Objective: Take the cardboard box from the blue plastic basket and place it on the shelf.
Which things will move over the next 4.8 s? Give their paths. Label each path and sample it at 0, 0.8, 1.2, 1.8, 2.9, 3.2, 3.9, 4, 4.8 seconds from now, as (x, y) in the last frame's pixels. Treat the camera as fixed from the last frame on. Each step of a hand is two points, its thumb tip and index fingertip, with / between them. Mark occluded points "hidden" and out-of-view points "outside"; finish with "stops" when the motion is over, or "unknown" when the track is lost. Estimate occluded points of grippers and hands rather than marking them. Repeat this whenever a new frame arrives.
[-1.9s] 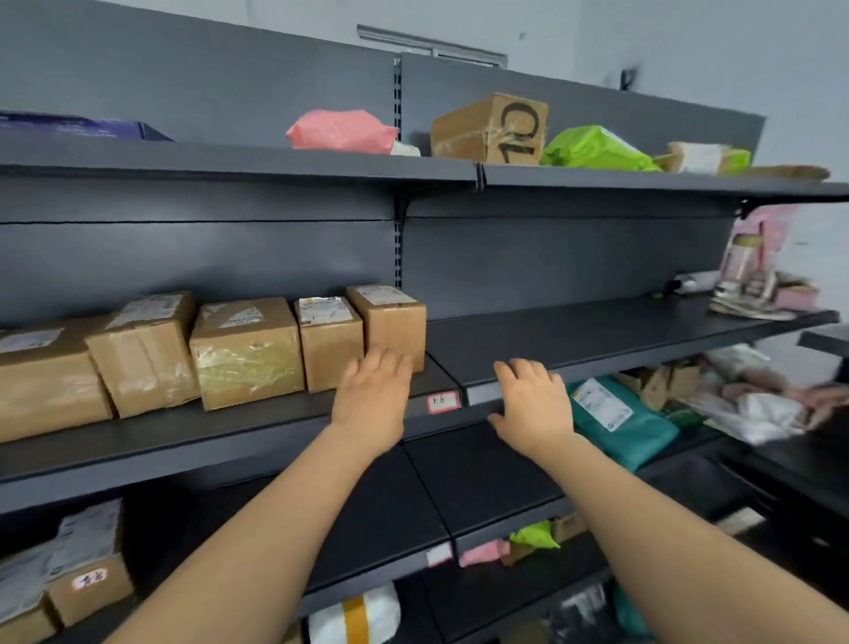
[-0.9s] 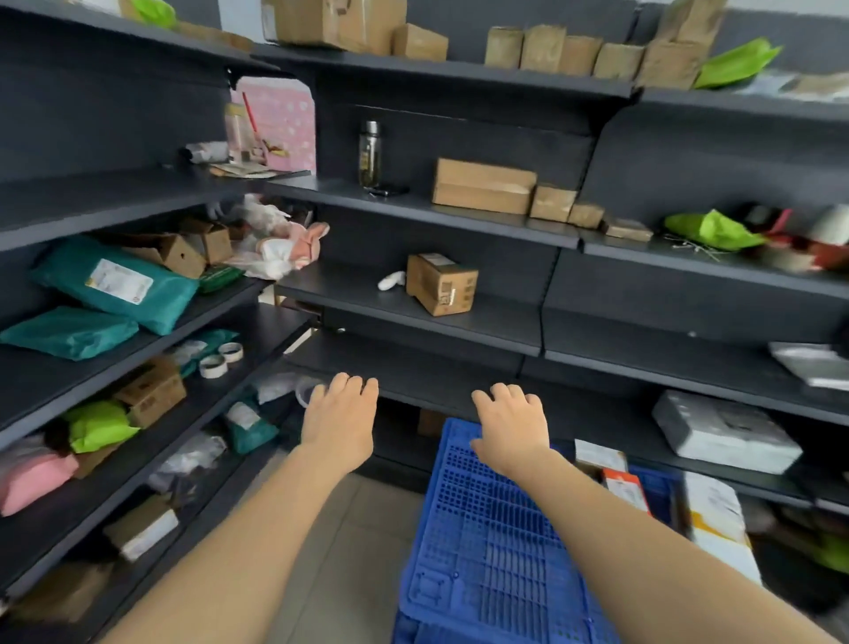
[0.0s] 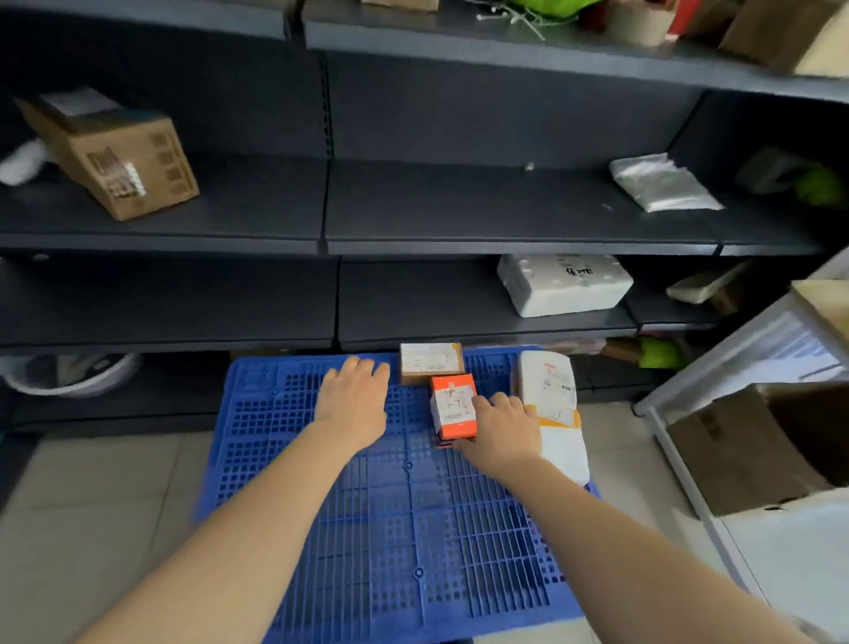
small cardboard box with white label: (431, 363) (436, 358) (404, 382) (379, 421) outside hidden hidden hidden hidden
orange box: (454, 406) (454, 397) (451, 401) (427, 410) outside hidden hidden hidden hidden
left hand: (383, 404)/(383, 356) (405, 381)/(419, 337) (409, 421)/(379, 388) (374, 440)/(361, 426) unknown
right hand: (453, 436)/(474, 402) (437, 419)/(475, 384) (430, 421)/(478, 393) (418, 425)/(443, 398) outside unknown

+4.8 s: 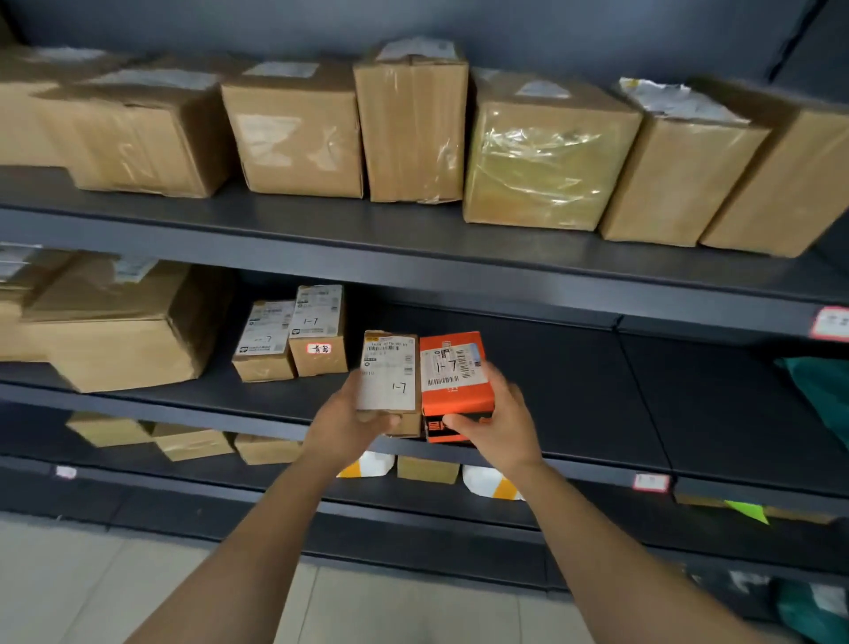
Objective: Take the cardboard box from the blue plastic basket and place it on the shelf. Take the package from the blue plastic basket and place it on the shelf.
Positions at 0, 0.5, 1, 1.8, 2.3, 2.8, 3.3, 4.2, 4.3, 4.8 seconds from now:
small cardboard box with white label: (390, 380) (388, 356) stops
orange box: (455, 382) (441, 356) (443, 348) stops
left hand: (395, 414)/(372, 369) (384, 381)/(377, 343) (369, 402)/(385, 351) outside unknown
right hand: (447, 418)/(480, 357) (444, 381)/(455, 338) (455, 402)/(470, 356) outside unknown

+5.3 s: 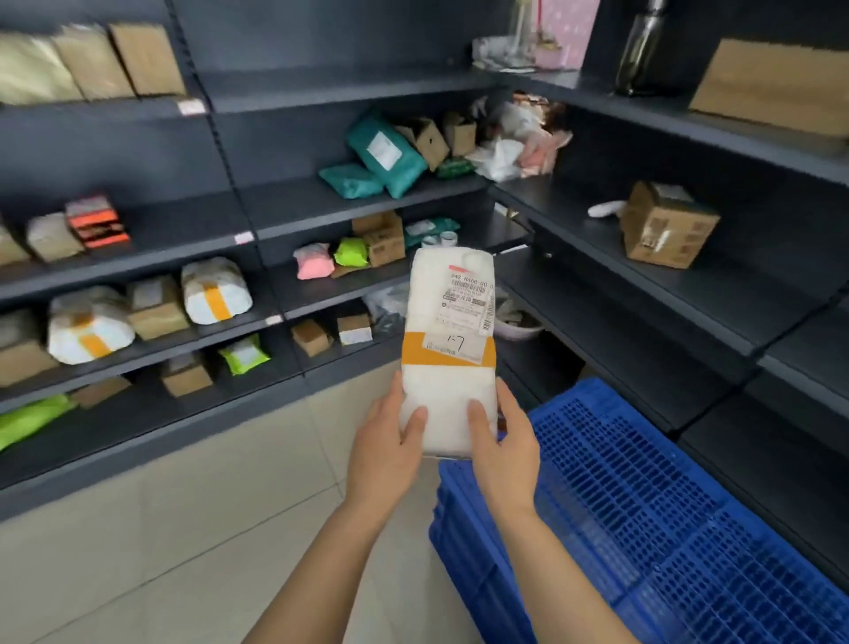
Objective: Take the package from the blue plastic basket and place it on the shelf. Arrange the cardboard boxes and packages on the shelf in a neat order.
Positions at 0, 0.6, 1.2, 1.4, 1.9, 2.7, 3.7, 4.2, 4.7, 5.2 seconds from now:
long white foam package with yellow tape: (450, 349) (277, 256) (178, 228) (157, 210) (151, 202) (160, 208) stops
left hand: (419, 405)/(409, 363) (261, 290)/(244, 269) (159, 242)/(146, 230) (139, 220)/(119, 206) (150, 212)/(117, 194) (62, 250)/(40, 226) outside outside outside outside
right hand: (473, 402)/(479, 380) (304, 282)/(309, 262) (196, 229)/(201, 219) (172, 209)/(181, 201) (151, 214)/(156, 189) (117, 247)/(102, 219) outside outside outside outside

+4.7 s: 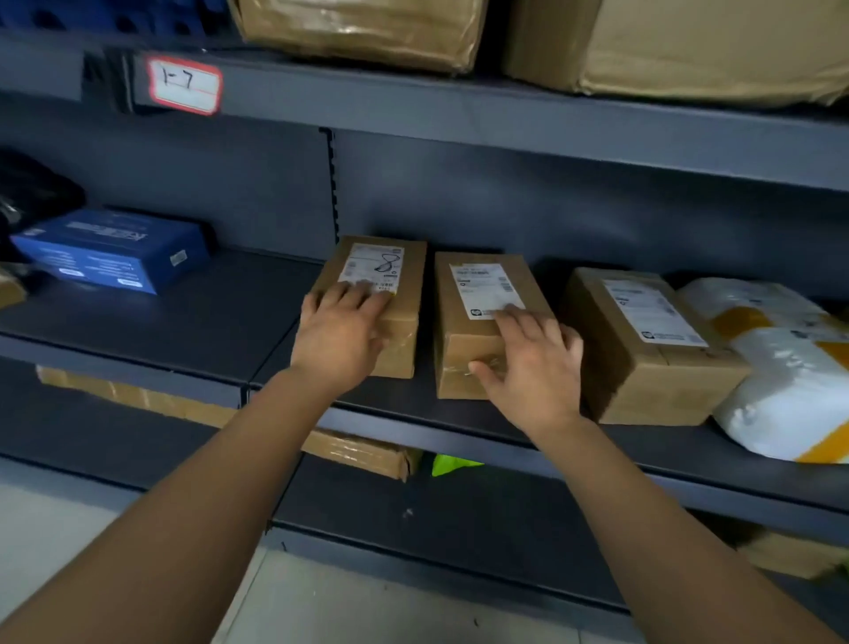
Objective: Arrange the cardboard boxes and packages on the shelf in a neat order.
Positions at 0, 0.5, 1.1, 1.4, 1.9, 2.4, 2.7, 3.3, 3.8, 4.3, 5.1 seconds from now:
brown cardboard box with white label: (650, 345) (650, 345) (650, 345) (661, 352) (610, 349) (606, 351) (612, 360) stops
rounded white package with yellow tape: (783, 369) (783, 369) (783, 369) (799, 372) (753, 372) (746, 371) (759, 377) stops
left hand: (387, 332)/(387, 285) (387, 336)/(393, 295) (635, 350)/(631, 293) (669, 376)/(686, 323) (590, 366)/(624, 329) (584, 371)/(612, 329) (722, 362)/(726, 320) outside outside outside outside
right hand: (476, 364)/(497, 317) (469, 377)/(481, 329) (687, 351)/(723, 290) (771, 409)/(801, 335) (719, 405)/(746, 335) (715, 404)/(737, 333) (800, 383)/(814, 332) outside outside outside outside

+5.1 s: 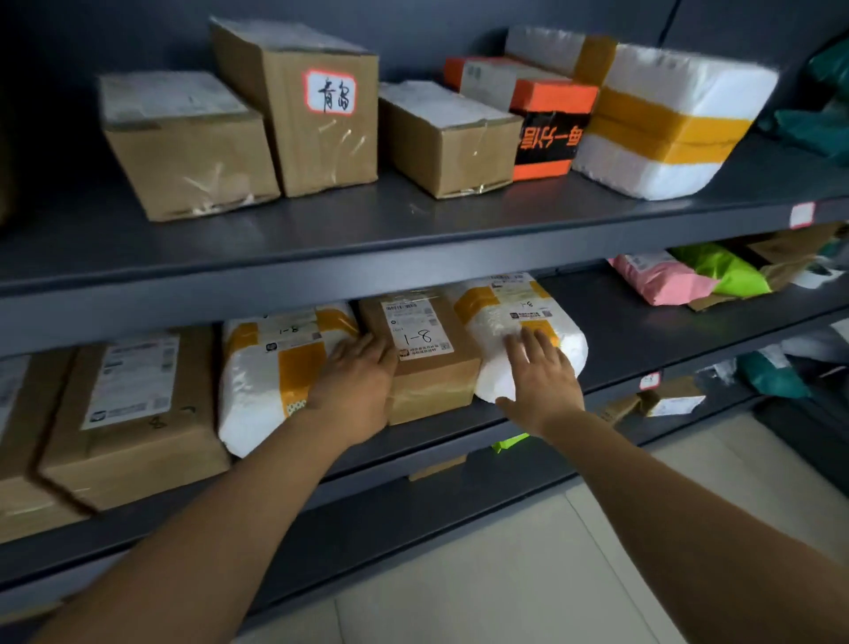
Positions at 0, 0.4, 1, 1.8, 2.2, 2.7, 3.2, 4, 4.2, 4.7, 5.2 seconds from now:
small flat cardboard box with label: (186, 143) (186, 143) (186, 143) (186, 143) (186, 143) (186, 143) (186, 143) (186, 132) (133, 144) (29, 144) (14, 90)
small cardboard box with red-edged sticker: (302, 106) (302, 106) (302, 106) (302, 106) (302, 106) (302, 106) (302, 106) (295, 88) (264, 88) (166, 81) (170, 64)
left hand: (395, 387)/(397, 332) (263, 445)/(265, 384) unknown
right hand: (496, 393)/(511, 327) (446, 434)/(446, 357) unknown

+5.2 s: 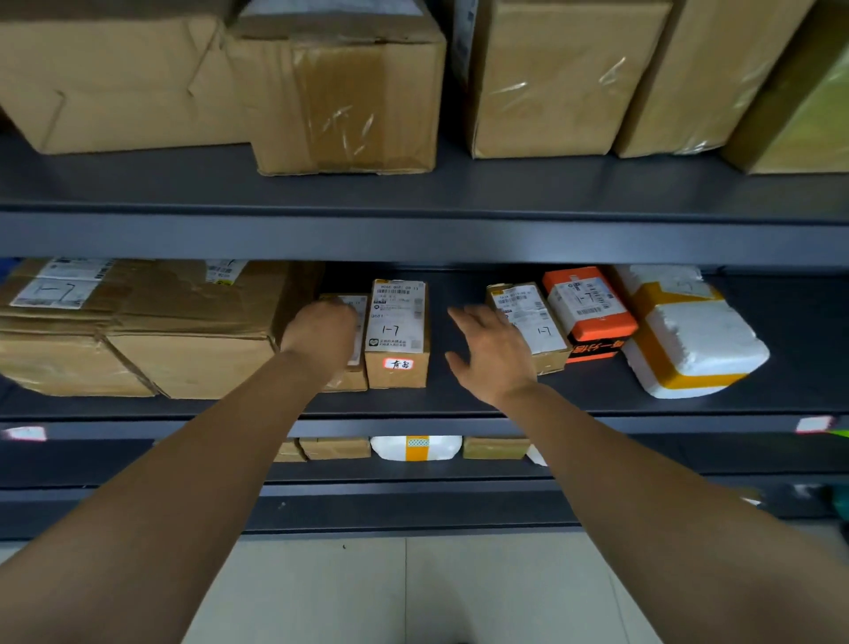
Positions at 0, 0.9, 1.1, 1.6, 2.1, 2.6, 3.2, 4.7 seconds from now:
small cardboard box with white label: (531, 325) (519, 328) (488, 334) (460, 336) stops
orange box: (589, 312) (572, 316) (543, 321) (518, 325) (532, 325) (525, 324) (524, 330) (532, 336)
long white foam package with yellow tape: (690, 332) (690, 332) (690, 332) (690, 332) (669, 336) (627, 336) (601, 334) (611, 320)
left hand: (329, 336)/(338, 323) (518, 360)/(515, 312) (483, 363)/(485, 316) (446, 366)/(454, 321) (523, 347)/(529, 308) (528, 349)/(540, 307) (537, 353)/(542, 311) (544, 376)/(541, 326)
right hand: (448, 350)/(451, 304) (577, 348)/(569, 310) (550, 360)/(540, 322) (527, 370)/(517, 333) (656, 346)/(673, 284) (647, 362)/(644, 305) (618, 359)/(608, 308) (612, 372)/(606, 317)

